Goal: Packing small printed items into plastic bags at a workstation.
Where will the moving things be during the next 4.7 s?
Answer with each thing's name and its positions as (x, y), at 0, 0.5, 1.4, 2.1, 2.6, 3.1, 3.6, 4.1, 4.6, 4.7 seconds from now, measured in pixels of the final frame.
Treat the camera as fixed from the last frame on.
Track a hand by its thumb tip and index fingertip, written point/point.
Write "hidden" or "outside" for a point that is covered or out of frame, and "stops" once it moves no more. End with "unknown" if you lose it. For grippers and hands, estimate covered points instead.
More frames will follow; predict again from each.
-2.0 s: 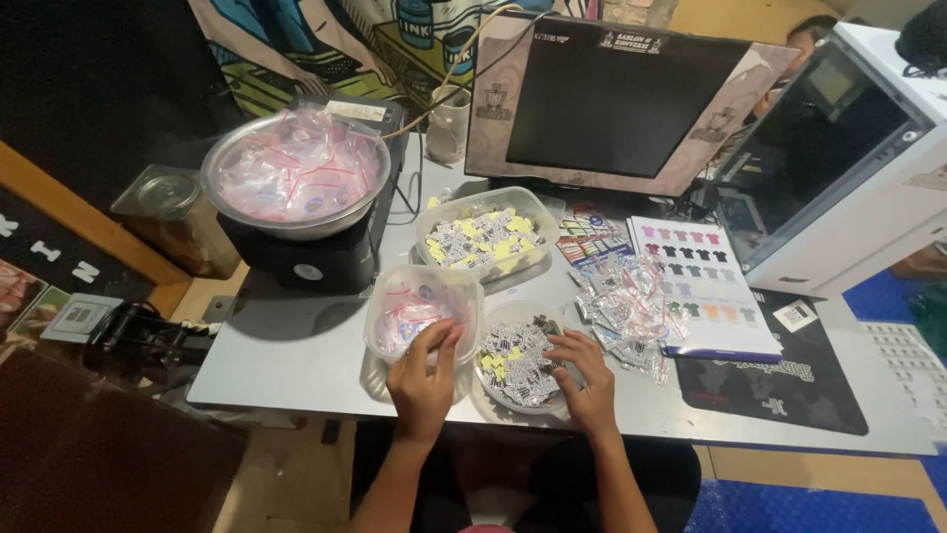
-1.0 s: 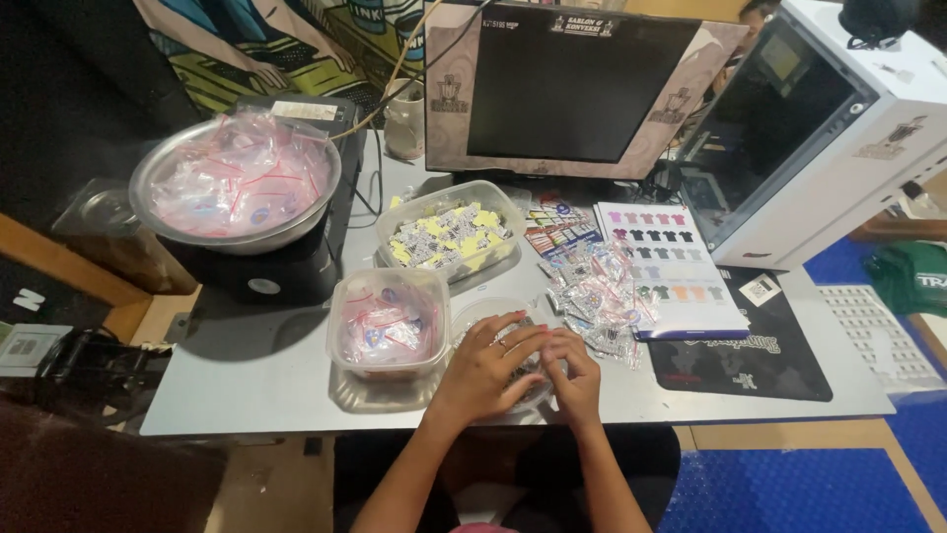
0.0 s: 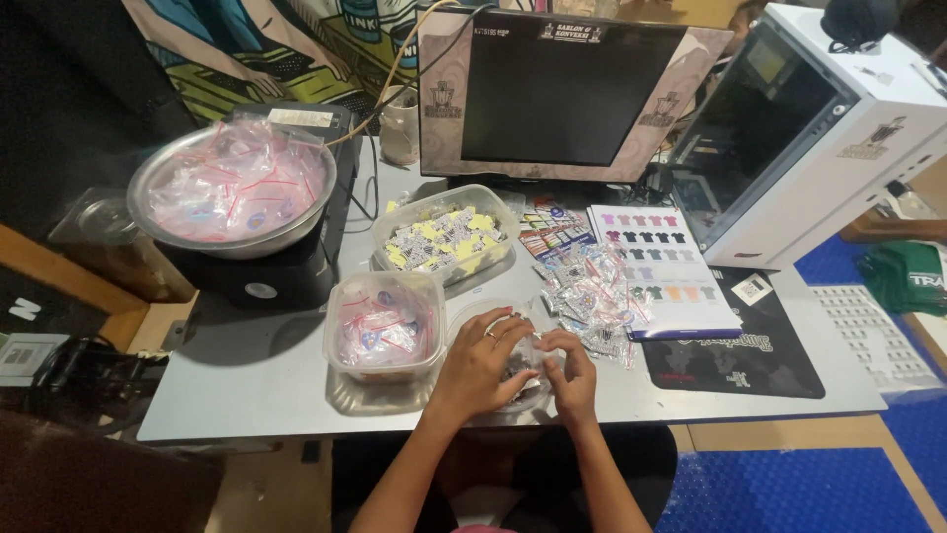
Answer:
left hand: (533, 371)/(531, 331) (527, 370)/(528, 329) (524, 366)/(522, 328) (530, 374)/(525, 343) (533, 375)/(526, 351) (535, 370)/(530, 335) (530, 365)/(534, 325) (531, 363)/(537, 331) stops
right hand: (543, 354)/(541, 351) (530, 351)/(538, 355) (532, 353)/(533, 354) (541, 359)/(528, 356) (527, 373)/(526, 358) (531, 364)/(541, 359) (546, 353)/(539, 353) stops

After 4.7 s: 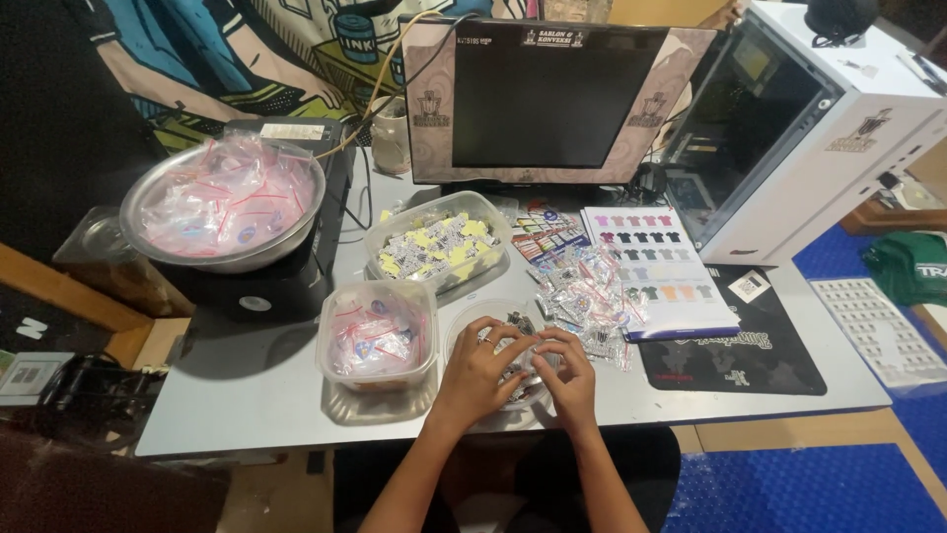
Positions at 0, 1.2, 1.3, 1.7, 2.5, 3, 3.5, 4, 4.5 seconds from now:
small clear zip bag: (525, 357) (537, 361) (538, 360) (529, 355) (525, 356) (520, 358) (510, 349) (501, 357) (509, 358)
small black-and-white printed piece: hidden hidden hidden hidden hidden hidden hidden (525, 364) (545, 347)
left hand: (523, 373)/(532, 341) (541, 387)/(547, 348) (541, 383)/(541, 346) (536, 377)/(533, 337) (526, 372)/(529, 337) (527, 369)/(526, 342) (521, 357)/(512, 327) (517, 370)/(506, 337) (521, 374)/(506, 337)
right hand: (532, 356)/(535, 352) (535, 366)/(536, 359) (534, 366)/(539, 359) (539, 360)/(539, 358) (525, 363)/(524, 352) (529, 365)/(519, 361) (551, 354)/(537, 338) (517, 380)/(519, 365) (544, 348)/(557, 336)

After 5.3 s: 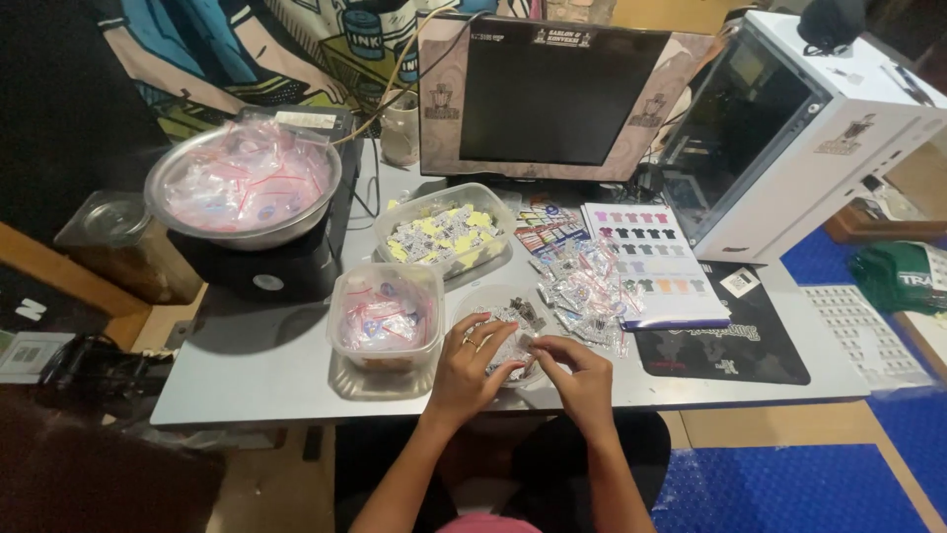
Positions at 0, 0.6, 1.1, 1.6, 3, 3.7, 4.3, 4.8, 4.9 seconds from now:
small clear zip bag: (513, 346) (511, 356) (511, 355) (509, 361) (496, 325) (509, 335) (511, 322) stops
left hand: (522, 361)/(515, 326) (520, 371)/(517, 341) (520, 367)/(517, 335) (520, 376)/(517, 343) (514, 330)/(500, 296) (519, 352)/(505, 314) (510, 335)/(499, 302) (513, 336)/(506, 301) (513, 339)/(508, 302)
right hand: (534, 353)/(535, 341) (526, 358)/(527, 347) (510, 355)/(513, 341) (510, 362)/(508, 343) (515, 350)/(508, 335) (518, 331)/(523, 325) (537, 322)/(542, 297) (538, 319)/(537, 301) (532, 320)/(534, 310)

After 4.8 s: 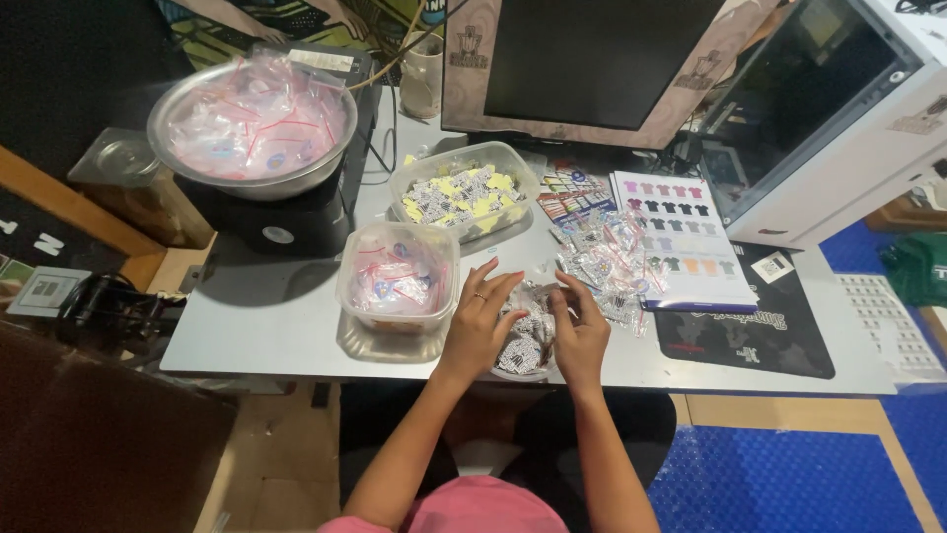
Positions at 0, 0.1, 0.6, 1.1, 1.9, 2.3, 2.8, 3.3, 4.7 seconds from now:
left hand: (529, 311)/(525, 273) (529, 314)/(527, 275) (532, 320)/(534, 283) (535, 326)/(543, 291) (532, 329)/(542, 295) (533, 328)/(541, 294) (533, 330)/(540, 295) (536, 329)/(535, 280) (511, 299)/(518, 275)
right hand: (557, 294)/(557, 275) (551, 295)/(554, 284) (538, 300)/(541, 293) (533, 310)/(552, 292) (531, 312)/(546, 289) (528, 311)/(538, 292) (530, 315)/(537, 300) (533, 311)/(541, 294) (527, 312)/(540, 292)

